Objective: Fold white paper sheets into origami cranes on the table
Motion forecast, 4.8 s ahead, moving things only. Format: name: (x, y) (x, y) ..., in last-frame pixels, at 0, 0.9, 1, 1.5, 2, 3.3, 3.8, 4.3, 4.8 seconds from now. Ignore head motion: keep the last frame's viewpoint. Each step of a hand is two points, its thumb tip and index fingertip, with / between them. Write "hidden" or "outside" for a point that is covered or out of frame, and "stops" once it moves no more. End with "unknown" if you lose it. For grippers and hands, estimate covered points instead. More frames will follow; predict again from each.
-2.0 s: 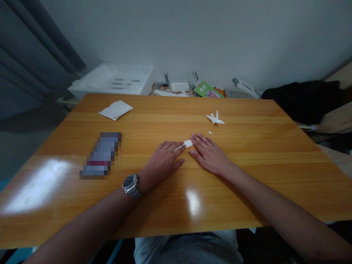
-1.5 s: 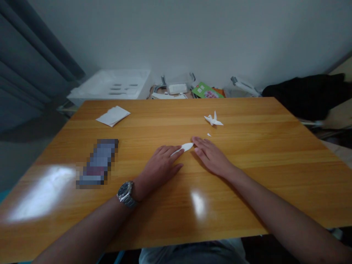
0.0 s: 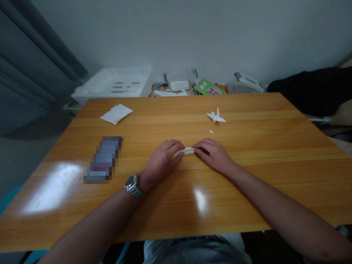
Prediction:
left hand: (183, 153)/(185, 150) (187, 163)/(191, 151) (188, 162)/(191, 151) (182, 158)/(188, 151) (184, 159)/(187, 151) (186, 155)/(187, 154) stops
right hand: (195, 150)/(193, 150) (195, 149)/(190, 147) (195, 152)/(188, 149) (195, 153)/(187, 150) (193, 157)/(189, 157) (193, 155)/(191, 157) (190, 153)/(192, 154) (192, 151)/(188, 148) (192, 153)/(188, 152)

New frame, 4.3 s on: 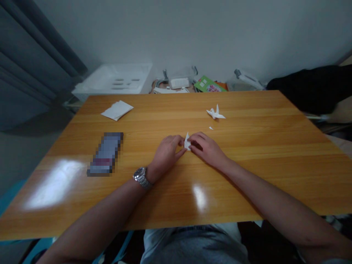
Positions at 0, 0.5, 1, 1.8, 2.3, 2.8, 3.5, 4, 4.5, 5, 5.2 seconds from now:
left hand: (185, 149)/(184, 145) (187, 149)/(186, 144) (185, 150)/(186, 144) (186, 161)/(187, 150) (186, 160)/(187, 150) (186, 158)/(188, 149) (185, 153)/(188, 148) (184, 150)/(185, 147) stops
right hand: (191, 146)/(187, 143) (191, 148)/(188, 148) (190, 155)/(186, 143) (190, 158)/(186, 143) (191, 157)/(187, 141) (196, 151)/(192, 136) (194, 150)/(189, 147) (192, 152)/(189, 151) (192, 152)/(190, 151) (192, 151)/(190, 150) (192, 150)/(189, 147)

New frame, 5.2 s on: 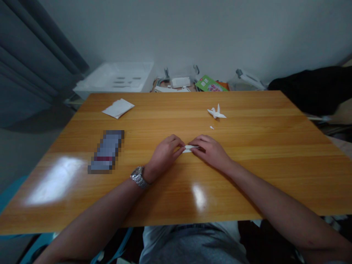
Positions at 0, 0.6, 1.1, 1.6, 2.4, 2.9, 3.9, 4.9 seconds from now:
left hand: (184, 149)/(184, 148) (186, 150)/(185, 150) (185, 149)/(184, 150) (185, 148)/(183, 150) (186, 148)/(186, 146) (187, 148)/(187, 148) (189, 160)/(192, 148) (191, 161)/(194, 149)

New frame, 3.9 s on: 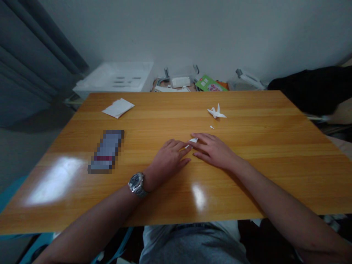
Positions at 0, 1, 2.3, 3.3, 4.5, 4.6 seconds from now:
left hand: (189, 160)/(192, 148) (191, 160)/(194, 148) (187, 150)/(188, 139) (188, 150)/(187, 148) (189, 154)/(188, 151) (189, 153)/(188, 152)
right hand: (195, 154)/(189, 144) (196, 148)/(190, 142) (191, 152)/(190, 143) (192, 150)/(190, 148) (193, 152)/(191, 153) (194, 153)/(192, 153)

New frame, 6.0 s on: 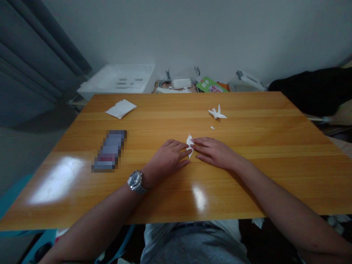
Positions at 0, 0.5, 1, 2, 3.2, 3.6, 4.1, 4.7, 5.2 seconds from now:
left hand: (190, 162)/(193, 152) (190, 160)/(194, 150) (186, 153)/(188, 145) (185, 149)/(187, 147) (186, 148)/(187, 145) (186, 150)/(188, 144) (187, 150)/(187, 144) (187, 150)/(187, 147) (188, 150)/(188, 148)
right hand: (198, 157)/(191, 148) (196, 154)/(189, 142) (197, 152)/(190, 146) (197, 146)/(195, 147) (192, 151)/(190, 149) (190, 153)/(191, 141) (190, 153)/(192, 142) (191, 152)/(192, 147) (192, 149)/(192, 149)

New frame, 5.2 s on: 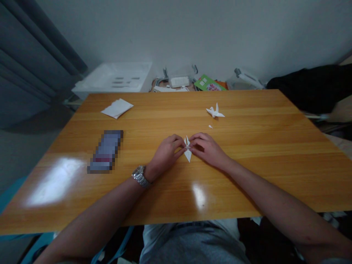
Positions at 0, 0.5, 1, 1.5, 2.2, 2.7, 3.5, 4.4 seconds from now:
partly folded white paper crane: (188, 150) (188, 150) (188, 151) (188, 151) (188, 151) (190, 151) (190, 151) (197, 156)
left hand: (186, 149)/(186, 148) (187, 152)/(186, 150) (182, 159)/(188, 152) (182, 158)/(189, 149) (184, 158)/(187, 151) (185, 155)/(190, 152) (185, 147)/(183, 143) (187, 149)/(186, 147)
right hand: (190, 148)/(190, 149) (192, 152)/(189, 152) (194, 154)/(189, 153) (194, 156)/(186, 151) (194, 155)/(187, 152) (190, 153)/(191, 145) (191, 153)/(190, 147) (192, 152)/(193, 156)

